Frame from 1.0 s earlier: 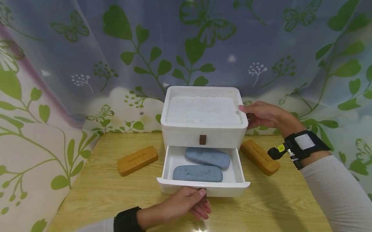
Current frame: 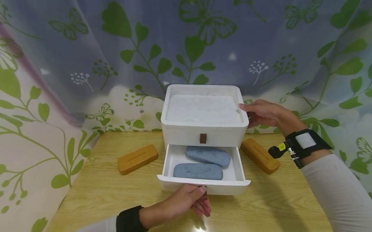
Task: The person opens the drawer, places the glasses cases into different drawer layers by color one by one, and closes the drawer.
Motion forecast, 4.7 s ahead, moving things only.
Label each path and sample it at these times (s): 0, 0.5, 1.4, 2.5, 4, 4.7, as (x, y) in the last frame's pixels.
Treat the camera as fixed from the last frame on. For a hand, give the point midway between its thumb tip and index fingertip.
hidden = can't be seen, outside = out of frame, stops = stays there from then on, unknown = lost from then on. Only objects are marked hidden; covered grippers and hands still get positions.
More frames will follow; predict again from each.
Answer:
white plastic drawer with brown pull tab: (204, 183) (204, 182) (204, 173) (203, 158) (203, 151) (202, 152)
left hand: (207, 194) (207, 192) (208, 183) (206, 165) (205, 155) (195, 163)

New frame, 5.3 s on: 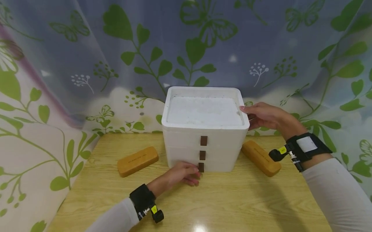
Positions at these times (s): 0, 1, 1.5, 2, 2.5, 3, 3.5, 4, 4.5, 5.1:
white plastic drawer with brown pull tab: (202, 166) (202, 166) (202, 168) (202, 171) (202, 177) (202, 181) (203, 186) (203, 190) stops
left hand: (199, 169) (202, 168) (202, 173) (203, 176) (203, 183) (204, 190) (204, 196) (204, 202) (204, 207) (203, 210)

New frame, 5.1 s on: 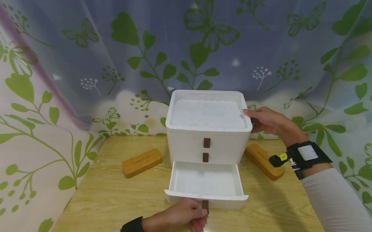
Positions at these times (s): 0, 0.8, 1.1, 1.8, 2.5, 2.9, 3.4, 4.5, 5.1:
orange-brown glasses case: (142, 163) (142, 163) (142, 163) (142, 163) (143, 161) (143, 161) (144, 162) (150, 165) (158, 169)
left hand: (205, 212) (198, 198) (189, 184) (165, 158) (154, 155) (152, 156) (151, 157) (157, 159) (165, 164)

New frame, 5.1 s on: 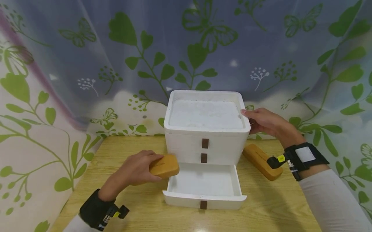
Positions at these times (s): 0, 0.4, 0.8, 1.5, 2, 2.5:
orange-brown glasses case: (156, 169) (169, 170) (184, 170) (198, 176) (200, 178) (202, 179)
left hand: (163, 165) (176, 166) (191, 166) (201, 176) (201, 179) (202, 180)

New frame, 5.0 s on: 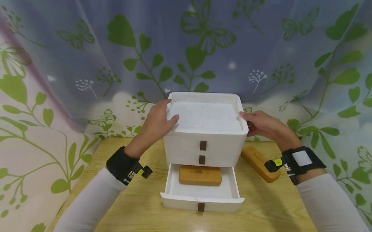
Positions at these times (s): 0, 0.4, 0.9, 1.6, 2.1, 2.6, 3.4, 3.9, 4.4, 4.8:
orange-brown glasses case: (261, 164) (261, 164) (261, 164) (261, 164) (260, 164) (258, 164) (262, 167) (265, 166) (265, 171) (261, 173)
right hand: (235, 118) (235, 118) (236, 118) (248, 135) (253, 157) (253, 162) (257, 166) (260, 162) (259, 164) (253, 168)

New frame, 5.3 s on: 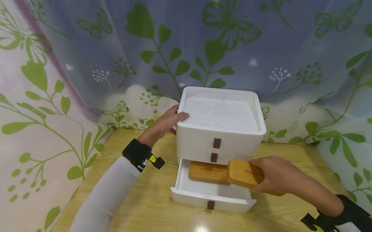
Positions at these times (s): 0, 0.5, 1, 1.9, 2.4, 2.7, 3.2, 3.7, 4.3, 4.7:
orange-brown glasses case: (256, 177) (233, 176) (223, 179) (219, 184) (216, 185) stops
right hand: (247, 173) (226, 172) (220, 178) (219, 183) (215, 184) (211, 183) (212, 185) (211, 184) (208, 181) (209, 199)

